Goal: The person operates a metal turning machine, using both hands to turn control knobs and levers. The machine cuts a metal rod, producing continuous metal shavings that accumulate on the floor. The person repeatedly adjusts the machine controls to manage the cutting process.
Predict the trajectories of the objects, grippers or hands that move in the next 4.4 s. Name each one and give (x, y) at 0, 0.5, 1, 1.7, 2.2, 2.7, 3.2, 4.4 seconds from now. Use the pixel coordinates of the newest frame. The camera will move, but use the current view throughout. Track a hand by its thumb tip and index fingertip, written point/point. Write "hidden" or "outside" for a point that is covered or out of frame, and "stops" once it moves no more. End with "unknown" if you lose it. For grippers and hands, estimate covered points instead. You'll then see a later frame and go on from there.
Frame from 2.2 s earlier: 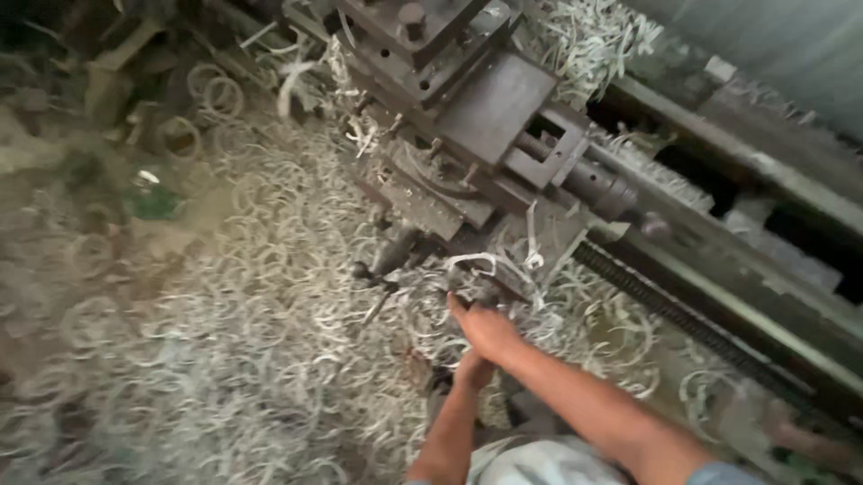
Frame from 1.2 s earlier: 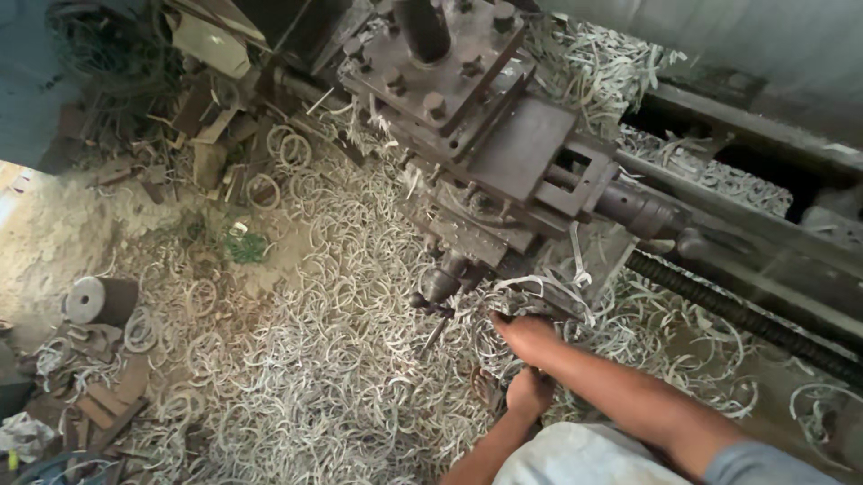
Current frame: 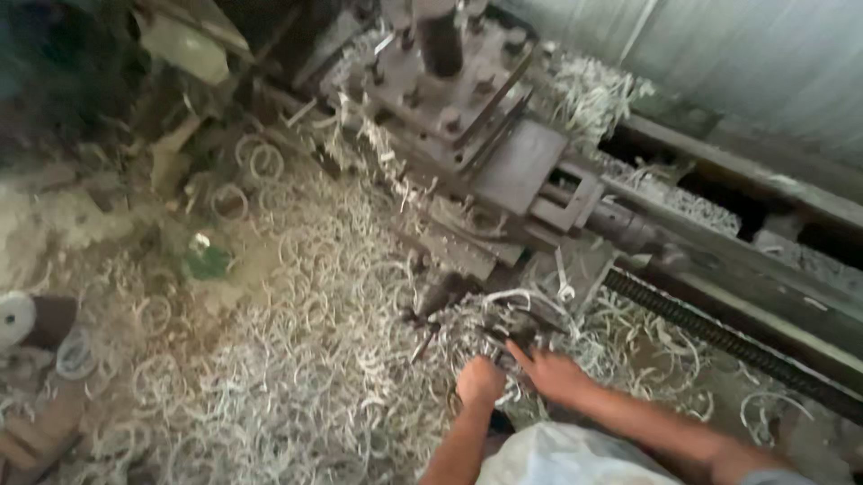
dark metal lathe handwheel: (510, 342) (506, 336) (503, 338) (495, 331) (496, 341) (499, 340) (499, 344) (504, 358)
left hand: (493, 370)/(489, 372) (476, 350)/(472, 349) (470, 338)/(466, 343) (473, 341)/(470, 345) (498, 376)/(492, 358) (525, 384)/(516, 389) (535, 400)/(531, 400) (503, 370)/(495, 380)
right hand: (522, 372)/(508, 343) (523, 355)/(496, 326) (539, 369)/(516, 347) (506, 342)/(475, 319) (456, 327)/(477, 340) (464, 331)/(462, 328) (526, 375)/(498, 348) (480, 344)/(483, 333)

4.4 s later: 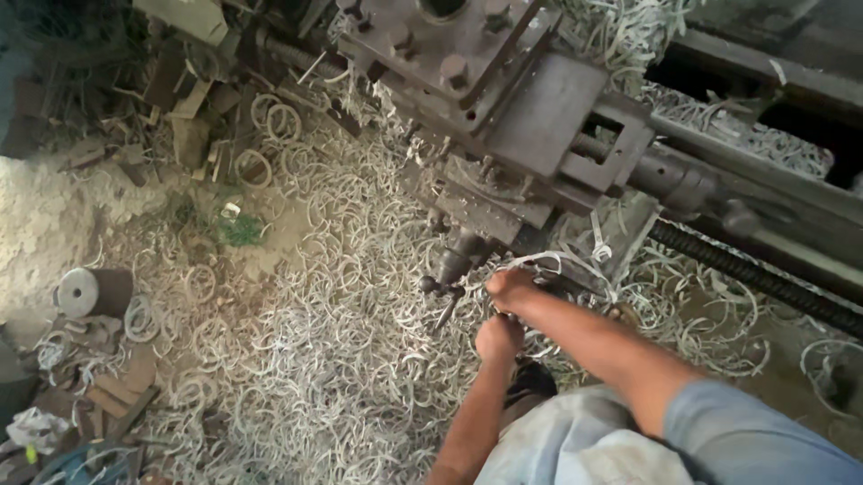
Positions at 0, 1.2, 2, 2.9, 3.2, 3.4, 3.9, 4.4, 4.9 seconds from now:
dark metal lathe handwheel: (515, 304) (513, 280) (526, 288) (515, 294) (513, 297) (518, 298) (521, 298) (517, 301) (509, 290)
left hand: (514, 317)/(507, 326) (505, 293)/(497, 294) (550, 322)/(549, 307) (551, 337)/(550, 329) (558, 343)/(554, 339) (568, 348)/(567, 334) (538, 331)/(527, 331) (516, 319)/(508, 328) (485, 302)/(476, 305)
right hand: (490, 293)/(492, 282) (530, 296)/(502, 268) (505, 288)/(503, 283) (526, 319)/(502, 290) (538, 322)/(510, 297) (537, 316)/(504, 293) (483, 282)/(499, 290) (481, 284)/(483, 281) (539, 320)/(518, 298)

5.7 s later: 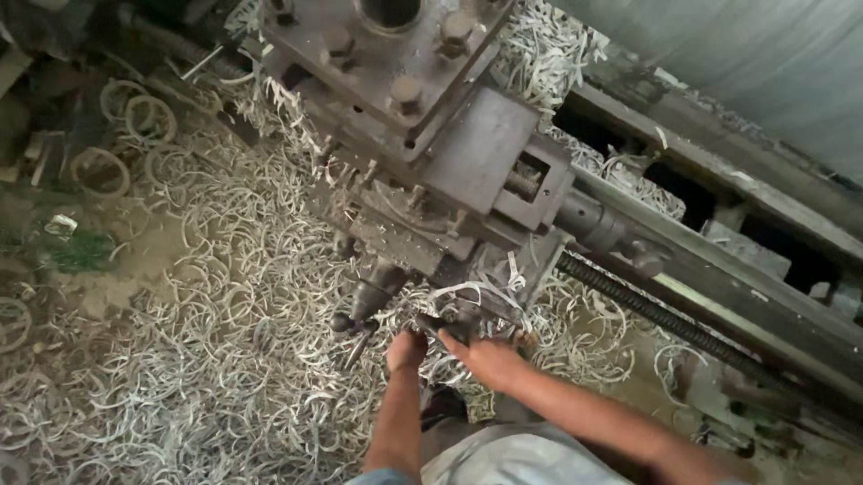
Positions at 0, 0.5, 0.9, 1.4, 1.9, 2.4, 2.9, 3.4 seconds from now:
dark metal lathe handwheel: (445, 331) (443, 331) (449, 336) (465, 361) (467, 367) (465, 372) (460, 366) (463, 348)
left hand: (424, 329)/(414, 337) (456, 347)/(443, 332) (468, 364)/(462, 353) (493, 394)/(488, 390) (499, 404)/(488, 400) (473, 401)/(466, 405) (447, 381)/(438, 384) (426, 352)/(419, 355)
right hand: (475, 356)/(439, 328) (404, 319)/(420, 330) (402, 321)/(411, 319) (473, 386)/(453, 363) (471, 381)/(444, 360) (422, 348)/(435, 357) (441, 359)/(431, 336) (506, 379)/(488, 356)

